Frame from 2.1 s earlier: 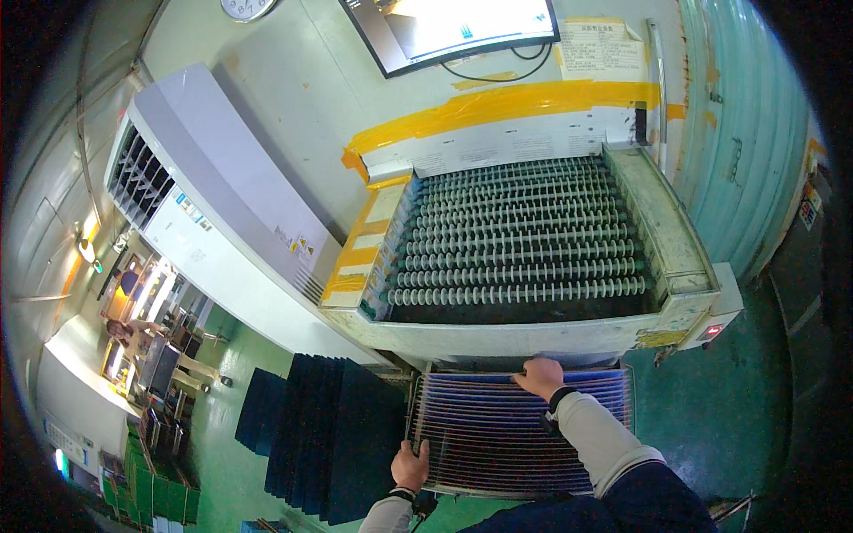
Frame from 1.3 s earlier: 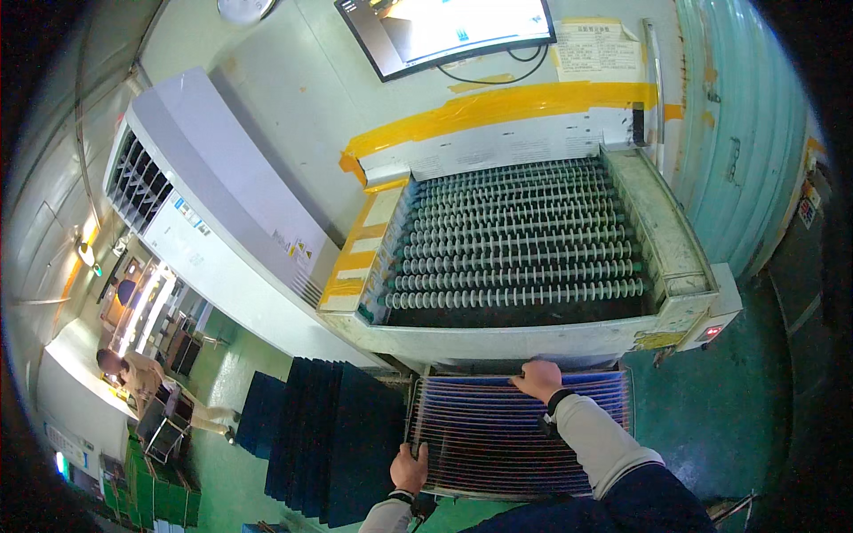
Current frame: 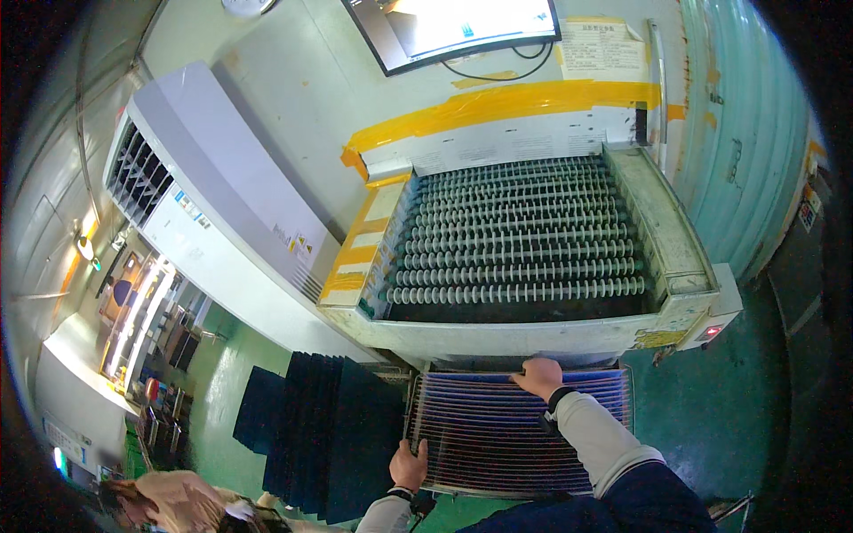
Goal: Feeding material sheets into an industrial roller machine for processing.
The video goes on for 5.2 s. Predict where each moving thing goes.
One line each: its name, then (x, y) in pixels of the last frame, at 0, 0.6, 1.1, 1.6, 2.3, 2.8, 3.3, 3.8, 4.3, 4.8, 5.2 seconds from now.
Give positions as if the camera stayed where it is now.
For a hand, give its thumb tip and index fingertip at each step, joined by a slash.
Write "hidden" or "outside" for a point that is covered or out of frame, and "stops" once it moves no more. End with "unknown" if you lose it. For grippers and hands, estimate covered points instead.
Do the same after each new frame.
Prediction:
left hand: (425, 443)/(407, 446) (427, 436)/(413, 437) (431, 434)/(416, 437) (431, 435)/(417, 439) (432, 433)/(417, 438) (434, 430)/(420, 434) (436, 430)/(421, 433) (437, 429)/(422, 432) (435, 430)/(421, 433) stops
right hand: (511, 379)/(528, 377) (525, 368)/(536, 364) (526, 359)/(536, 355) (526, 361)/(538, 356) (527, 360)/(539, 351) (530, 353)/(543, 349) (531, 351)/(543, 347) (534, 348)/(545, 343) (534, 348)/(546, 342) (532, 356)/(542, 353) (527, 362)/(541, 356)

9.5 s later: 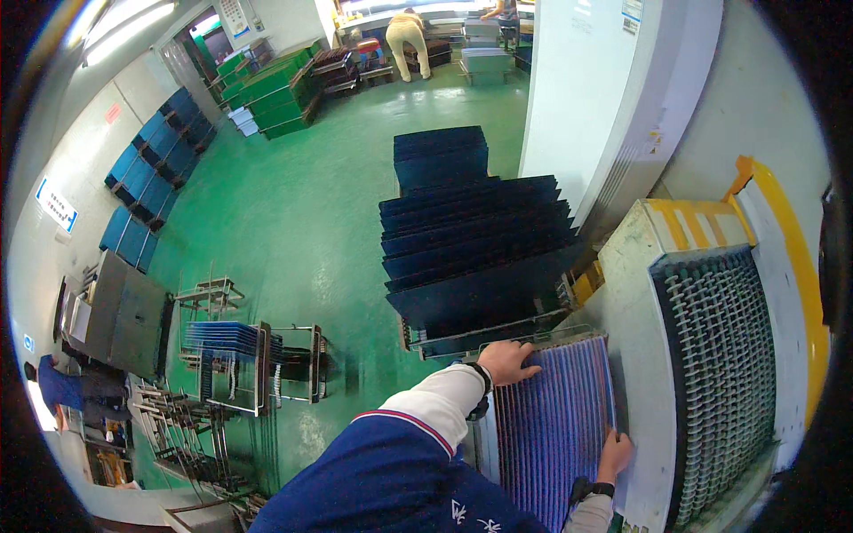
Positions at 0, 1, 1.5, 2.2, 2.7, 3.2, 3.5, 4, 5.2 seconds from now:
left hand: (538, 370)/(525, 352) (536, 369)/(523, 350) (522, 363)/(514, 346) (523, 355)/(512, 337) (523, 354)/(512, 335) (524, 359)/(511, 342) (526, 364)/(512, 350) (535, 369)/(523, 351) (539, 369)/(524, 355)
right hand: (613, 430)/(614, 438) (611, 428)/(613, 437) (601, 420)/(600, 433) (601, 420)/(600, 431) (600, 417)/(600, 428) (602, 421)/(601, 433) (605, 422)/(604, 435) (612, 428)/(613, 436) (621, 428)/(623, 434)

